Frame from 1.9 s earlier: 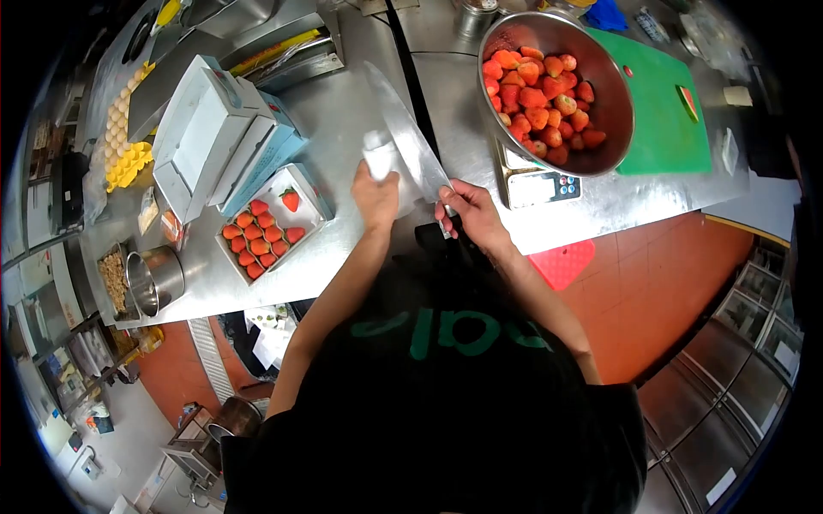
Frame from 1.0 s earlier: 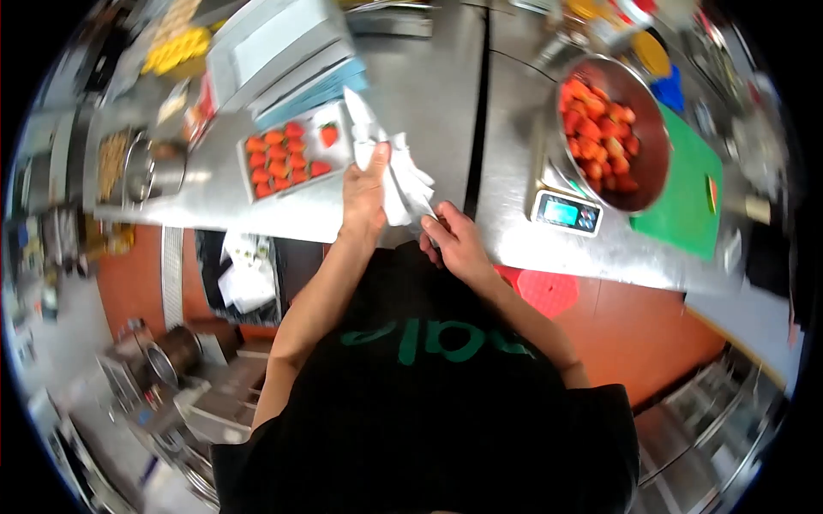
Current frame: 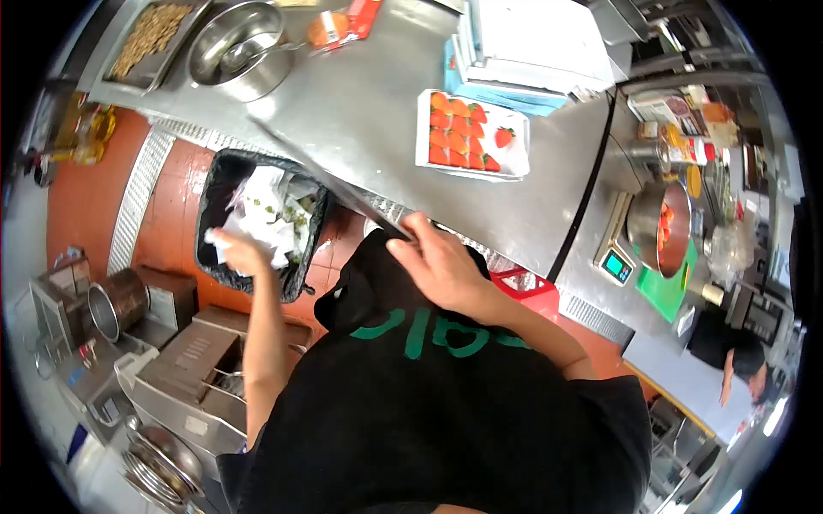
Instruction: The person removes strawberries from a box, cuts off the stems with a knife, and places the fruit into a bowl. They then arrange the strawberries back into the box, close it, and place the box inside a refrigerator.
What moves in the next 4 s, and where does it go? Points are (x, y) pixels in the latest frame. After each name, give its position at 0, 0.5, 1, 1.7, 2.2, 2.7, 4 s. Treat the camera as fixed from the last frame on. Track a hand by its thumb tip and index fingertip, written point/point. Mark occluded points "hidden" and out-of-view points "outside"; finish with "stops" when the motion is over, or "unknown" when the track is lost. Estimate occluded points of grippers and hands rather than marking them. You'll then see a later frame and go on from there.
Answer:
large black-handled chef's knife: (345, 193) (576, 181) (571, 173) stops
white molded strawberry tray: (472, 136) (472, 136) (472, 144) (530, 176) (555, 225) (573, 224) (546, 196)
small pointed red strawberry: (491, 163) (491, 163) (491, 163) (491, 163) (556, 251) (595, 231) (556, 182)
left hand: (218, 224)/(241, 238) (398, 137)/(377, 133) (422, 157)/(413, 138) (493, 184)/(482, 155) (532, 229)/(525, 204) (552, 234)/(545, 213) (520, 215)/(510, 197)
right hand: (393, 242)/(405, 230) (568, 222)/(579, 207) (518, 158)/(519, 138) (561, 179)/(570, 152) (568, 254)/(574, 242) (609, 232)/(603, 226) (606, 216)/(608, 215)

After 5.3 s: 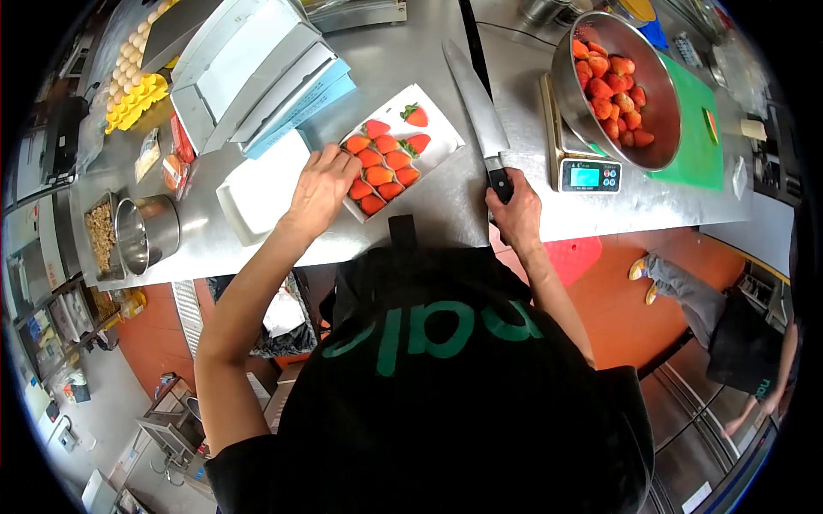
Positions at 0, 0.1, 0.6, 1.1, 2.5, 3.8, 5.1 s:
large black-handled chef's knife: (484, 122) (483, 121) (483, 131) (422, 130) (232, 415) (229, 423) (225, 422)
red-orange strawberry: hidden hidden (336, 168) (382, 224) (240, 375) (230, 397) (230, 394)
left hand: (346, 179)/(354, 169) (346, 180)/(357, 168) (340, 180)/(337, 161) (363, 218)/(379, 210) (234, 390)/(236, 382) (226, 409)/(226, 397) (231, 406)/(226, 399)
right hand: (491, 189)/(504, 172) (490, 190)/(503, 173) (495, 198)/(508, 182) (424, 236)/(429, 208) (260, 416)/(242, 398) (248, 418)/(234, 403) (243, 417)/(230, 403)

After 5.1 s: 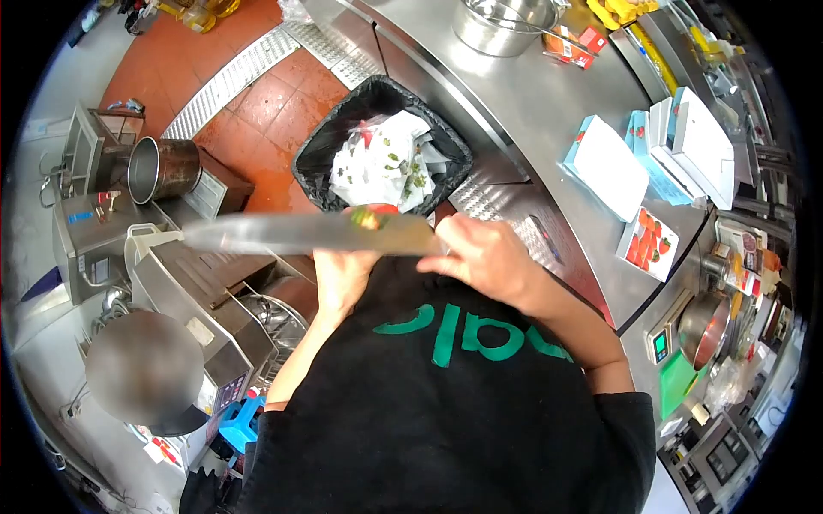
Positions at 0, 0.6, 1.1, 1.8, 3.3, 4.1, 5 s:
large black-handled chef's knife: (332, 234) (365, 182) (379, 235) (500, 298) (540, 142) (693, 431) (679, 321)
red-orange strawberry: (379, 212) (374, 214) (443, 200) (490, 230) (369, 184) (676, 329) hidden
left hand: (385, 230)/(379, 213) (390, 228)/(377, 210) (441, 213)/(442, 182) (489, 251)/(478, 218) (385, 185)/(377, 186) (694, 326)/(689, 319) (637, 249)/(644, 242)
right hand: (423, 270)/(449, 240) (434, 243)/(455, 228) (449, 287)/(479, 257) (527, 296)/(552, 260) (551, 219)/(575, 215) (659, 409)/(653, 397) (642, 335)/(653, 333)

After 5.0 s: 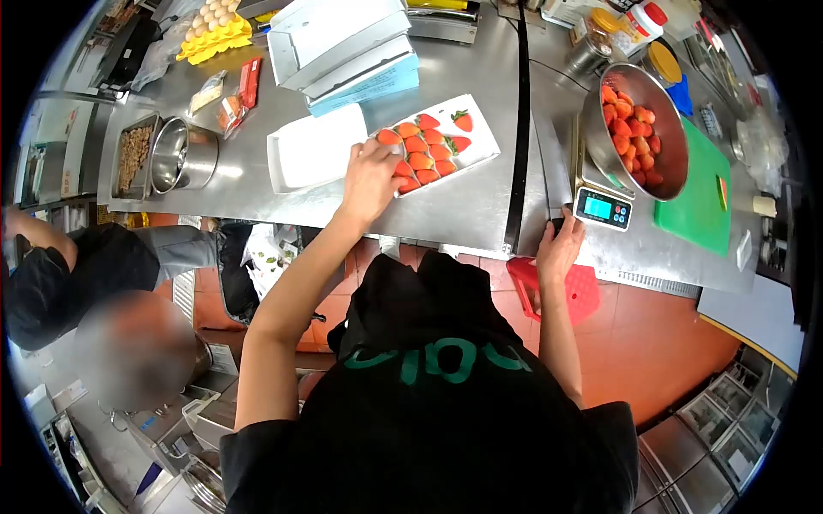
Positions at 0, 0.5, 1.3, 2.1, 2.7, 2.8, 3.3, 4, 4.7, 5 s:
large black-handled chef's knife: (556, 173) (540, 157) (501, 138) stops
red strawberry with broad leafy top: (463, 121) (463, 121) (463, 121) (463, 121) (463, 121) (463, 121) (461, 117) (391, 144) stops
pale orange strawberry: (387, 136) (387, 136) (387, 136) (392, 136) (388, 118) (386, 119) (369, 136) (350, 141) hidden hidden
orange strawberry with green top: (408, 130) (408, 130) (408, 130) (408, 130) (408, 130) (408, 130) (408, 130) (437, 123) (465, 118) (450, 129)
left hand: (400, 175)/(397, 160) (406, 164)/(397, 159) (348, 132)/(353, 132) (385, 136)/(388, 135) (383, 118)/(387, 121) (379, 116)/(384, 123) (368, 138)/(369, 137) (352, 145)/(350, 137) (389, 144)/(385, 132) (396, 166)/(397, 156)
right hand: (551, 224)/(564, 209) (523, 220)/(537, 209) (398, 153)/(410, 136) (397, 170)/(401, 155) (398, 169)/(403, 160) (400, 171)/(404, 164) (474, 128)/(459, 115) (397, 150)/(388, 139) (465, 125)/(468, 108) (458, 136)/(453, 121)

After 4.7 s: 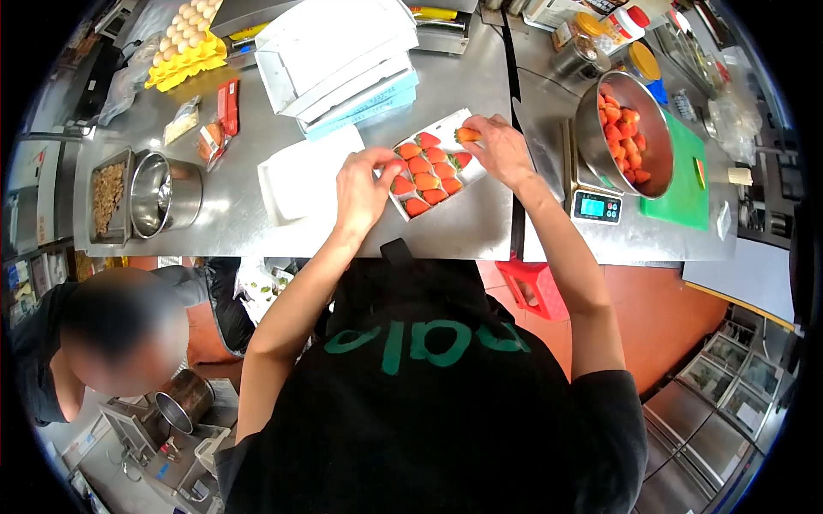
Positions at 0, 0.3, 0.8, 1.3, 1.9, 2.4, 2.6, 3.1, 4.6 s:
orange strawberry with green top: (468, 135) (451, 146) stops
plump orange strawberry: (426, 181) (426, 181) (426, 181) (421, 180) (415, 179) (417, 187) (421, 187) (427, 193) (442, 194)
left hand: (397, 168)/(391, 156) (403, 190)/(403, 179) (410, 194)/(408, 187) (429, 181)/(433, 174) (417, 195)/(411, 166) (417, 196)/(411, 177) (418, 195)/(413, 170) (415, 198)/(419, 183) (437, 191)/(438, 185)
right hand: (468, 141)/(469, 124) (459, 152)/(454, 138) (466, 152)/(460, 140) (462, 176)/(467, 175) (431, 199)/(432, 167) (436, 190)/(428, 173) (441, 189)/(433, 173) (442, 189)/(434, 179) (445, 215)/(452, 178)

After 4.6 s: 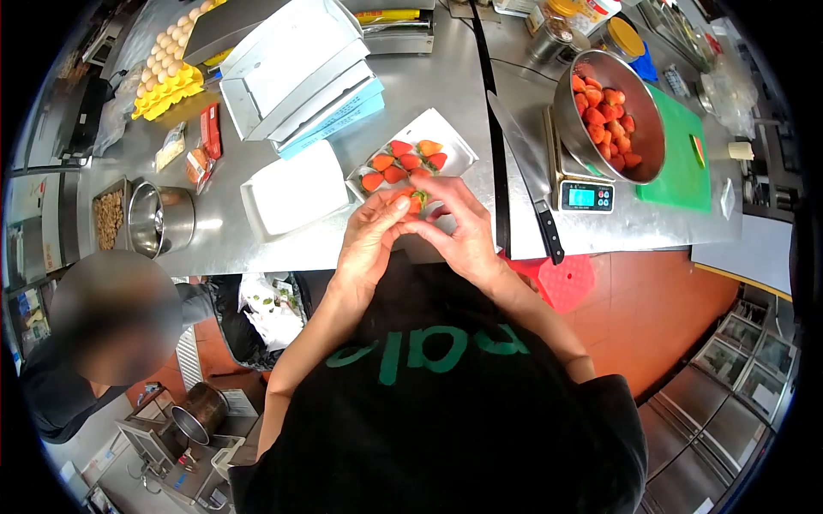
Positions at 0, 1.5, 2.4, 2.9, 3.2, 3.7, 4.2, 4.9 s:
large black-handled chef's knife: (530, 173) (531, 188) (537, 187) (518, 175) (514, 161) stops
plump orange strawberry: (409, 202) (344, 256) (348, 292) (386, 213) (399, 198) (406, 187) hidden hidden
red strawberry: hidden hidden (420, 175) (420, 175) (420, 175) (420, 175) (416, 175) (470, 139)
left hand: (402, 200)/(406, 193) (319, 252)/(350, 257) (358, 307)/(341, 282) (398, 226)/(385, 201) (410, 207)/(401, 180) (410, 197)/(401, 179) (403, 201)/(400, 183) (399, 196)/(401, 180)
right hand: (410, 223)/(411, 185) (522, 221)/(533, 203) (530, 227)/(543, 209) (531, 223)/(541, 205) (517, 203)/(525, 186) (472, 177)/(474, 162) (418, 181)/(417, 166) (452, 136)/(447, 144)

